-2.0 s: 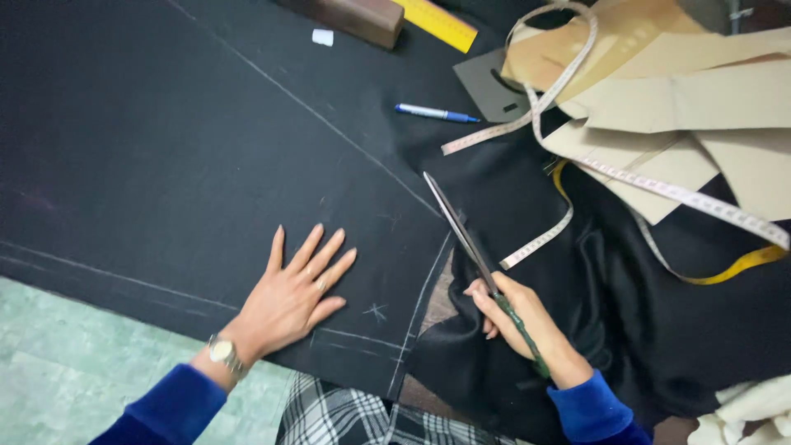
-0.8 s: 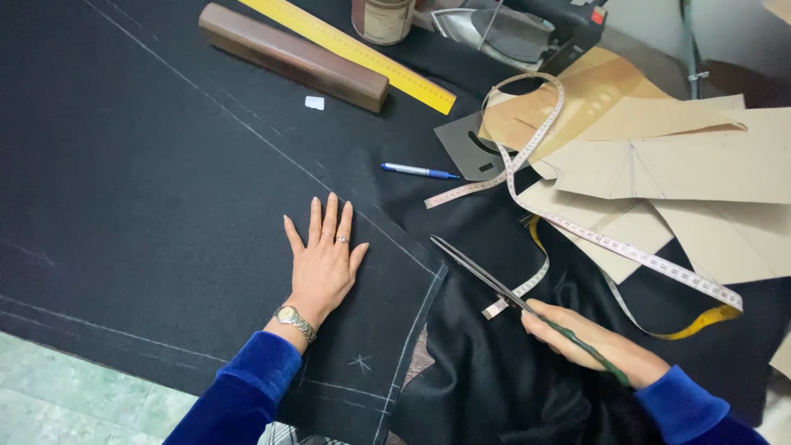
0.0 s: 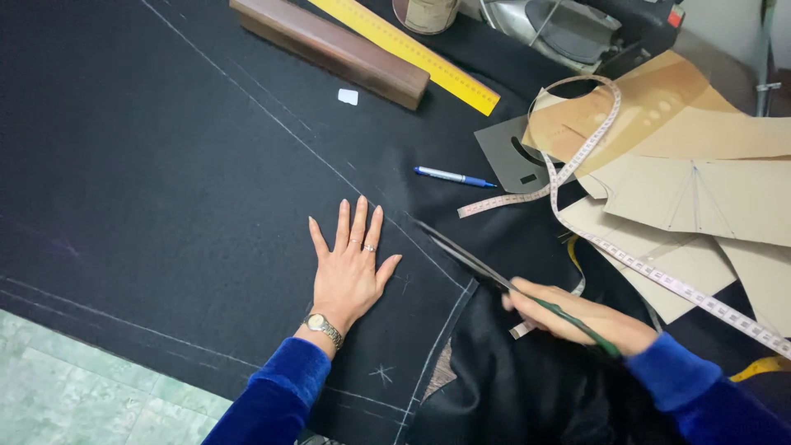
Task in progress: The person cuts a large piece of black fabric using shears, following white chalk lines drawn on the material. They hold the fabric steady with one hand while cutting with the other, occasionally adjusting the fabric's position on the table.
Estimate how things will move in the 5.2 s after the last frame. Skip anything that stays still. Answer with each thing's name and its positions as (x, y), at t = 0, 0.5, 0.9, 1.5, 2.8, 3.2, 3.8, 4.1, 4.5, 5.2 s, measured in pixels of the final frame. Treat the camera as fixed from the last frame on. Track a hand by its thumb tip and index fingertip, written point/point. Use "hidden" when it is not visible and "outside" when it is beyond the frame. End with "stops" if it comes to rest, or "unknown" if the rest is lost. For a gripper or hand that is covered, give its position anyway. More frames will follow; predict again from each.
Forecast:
green-handled tailor's shears: (509, 286) (457, 257) (445, 249) (446, 247) (418, 223) (414, 218) (404, 208) (405, 205) (411, 203) (399, 197)
left hand: (399, 256)/(381, 209) (400, 255)/(364, 208) (396, 256)/(360, 209) (395, 256)/(359, 209) (394, 256)/(357, 208) (393, 255)/(358, 208) (393, 256)/(357, 208) (394, 255)/(357, 207) (392, 252)/(357, 203) (302, 184)/(269, 125)
right hand: (513, 295)/(513, 308) (448, 265)/(463, 276) (434, 256)/(455, 274) (433, 252)/(454, 274) (400, 233)/(428, 247) (399, 221)/(423, 246) (382, 204)/(408, 227) (388, 201)/(411, 233) (387, 201)/(413, 230) (382, 201)/(405, 222)

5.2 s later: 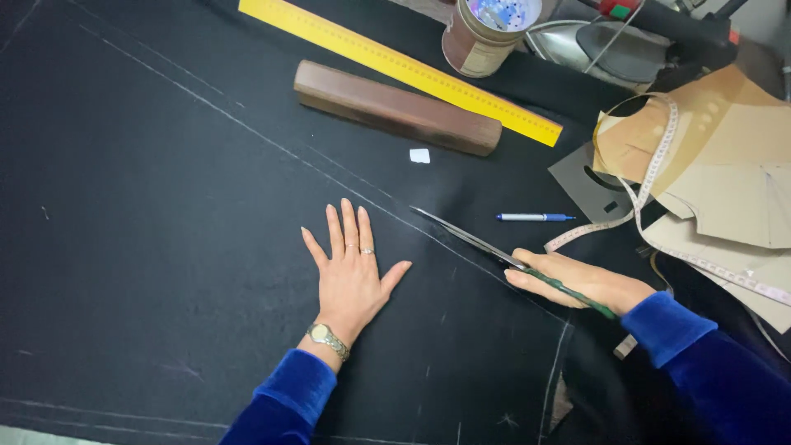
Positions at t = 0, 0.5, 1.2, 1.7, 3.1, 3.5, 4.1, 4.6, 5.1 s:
green-handled tailor's shears: (510, 260) (497, 252) (487, 249) (483, 245) (465, 233) (444, 220) (443, 218) (427, 210) (427, 212)
right hand: (501, 270)/(517, 280) (488, 256)/(509, 276) (477, 249)/(499, 273) (468, 247)/(493, 272) (451, 237)/(475, 258) (425, 216)/(452, 241) (426, 218)/(451, 244) (412, 211)/(438, 237) (410, 215)/(437, 238)

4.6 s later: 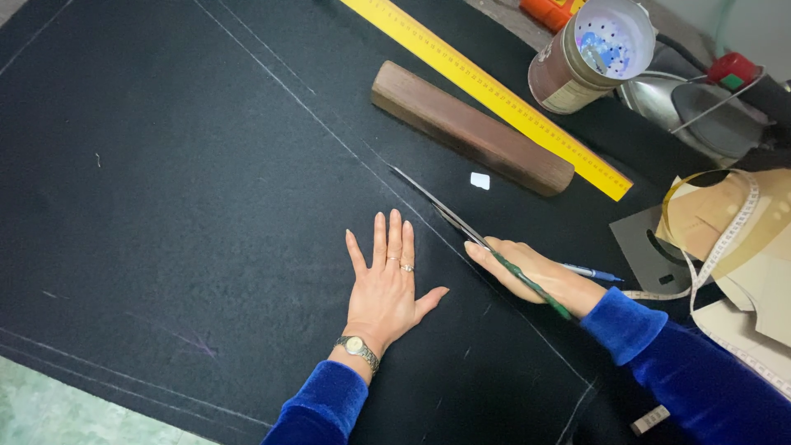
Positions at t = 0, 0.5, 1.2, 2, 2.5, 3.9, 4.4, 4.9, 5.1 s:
green-handled tailor's shears: (481, 241) (482, 244) (494, 251) (480, 240) (460, 222) (448, 209) (448, 200) (433, 190) (433, 192)
left hand: (447, 291)/(410, 225) (445, 290)/(410, 224) (406, 216)/(358, 155) (404, 229)/(356, 161) (402, 228)/(354, 161) (402, 226)/(351, 160) (352, 170)/(306, 102) (342, 168)/(298, 92) (343, 168)/(299, 93)
right hand: (467, 240)/(484, 271) (465, 245)/(484, 271) (483, 251)/(498, 283) (468, 237)/(479, 273) (444, 221)/(462, 256) (430, 204)/(459, 242) (427, 195)/(446, 225) (424, 185)/(436, 219) (420, 194)/(432, 227)

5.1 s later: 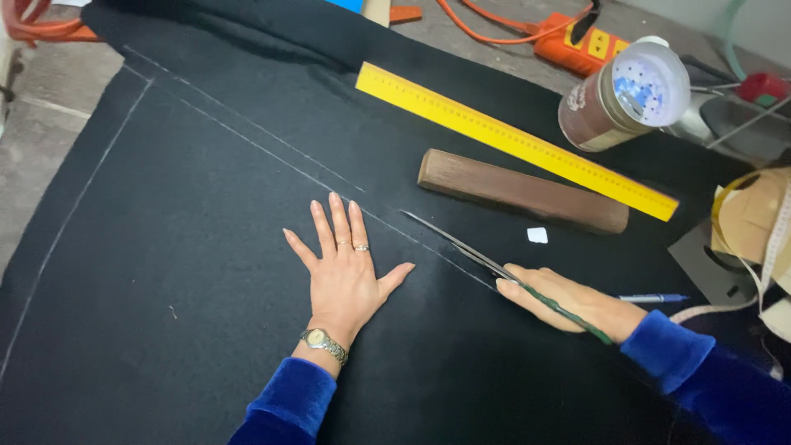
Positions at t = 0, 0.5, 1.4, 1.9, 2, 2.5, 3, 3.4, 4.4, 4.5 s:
green-handled tailor's shears: (507, 274) (510, 275) (492, 263) (491, 263) (492, 263) (483, 258) (475, 254) (465, 248) (446, 235) (445, 233)
right hand: (498, 281)/(513, 307) (493, 277)/(517, 300) (484, 270)/(502, 285) (481, 267)/(501, 295) (479, 265)/(499, 296) (469, 259)/(476, 287) (459, 256)/(485, 289) (448, 249)/(476, 281) (427, 237)/(458, 266) (425, 237)/(456, 259)

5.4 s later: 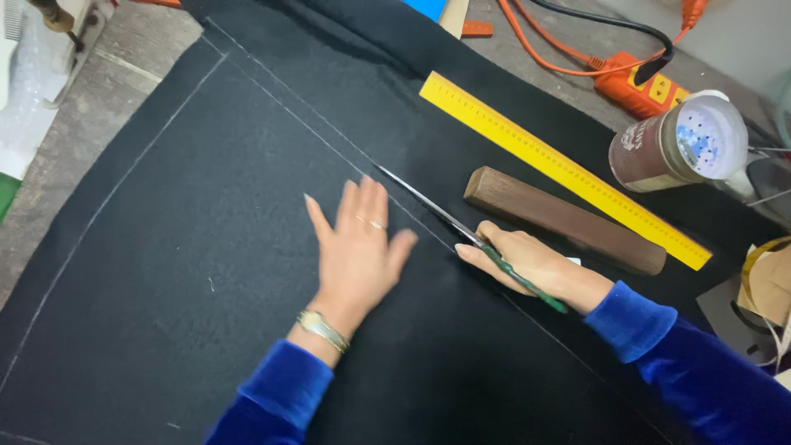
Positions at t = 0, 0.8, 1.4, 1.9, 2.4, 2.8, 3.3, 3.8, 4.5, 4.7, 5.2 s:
green-handled tailor's shears: (473, 237) (460, 229) (437, 211) (437, 213) (431, 204) (433, 203) (432, 204) (416, 193) (418, 192) (418, 191) (410, 186)
left hand: (412, 237)/(381, 186) (388, 213)/(333, 146) stops
right hand: (458, 246)/(480, 256) (445, 224)/(459, 258) (419, 211)/(444, 244) (421, 213)/(445, 243) (413, 204)/(435, 242) (419, 202)/(435, 242) (411, 203)/(447, 242) (390, 194)/(419, 226) (391, 195)/(423, 225) (394, 198)/(421, 209) (389, 195)/(418, 216)

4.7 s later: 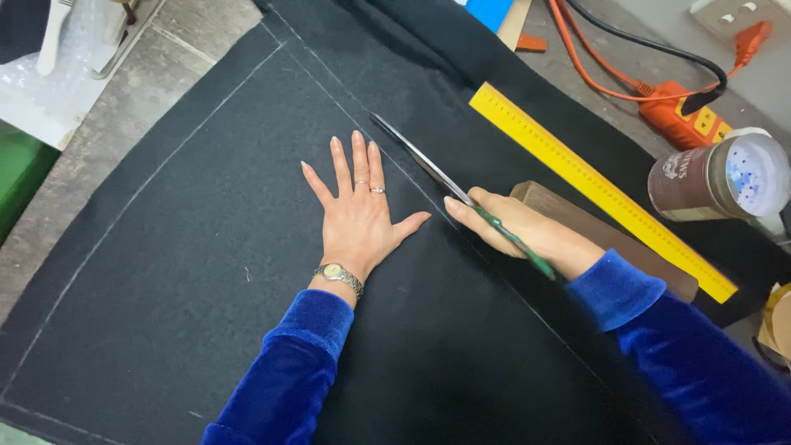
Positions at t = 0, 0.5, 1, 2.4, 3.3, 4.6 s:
green-handled tailor's shears: (466, 199) (460, 193) (454, 191) (430, 166) (413, 152) (397, 135)
left hand: (428, 217)/(371, 143) (403, 192)/(353, 121) (358, 144)/(309, 54) (361, 145)/(310, 57) (359, 144)/(302, 55) (358, 145)/(300, 54)
right hand: (445, 204)/(463, 217) (442, 201)/(462, 224) (431, 188)/(455, 215) (408, 161)/(431, 197) (394, 142)/(419, 186) (376, 133)/(405, 172)

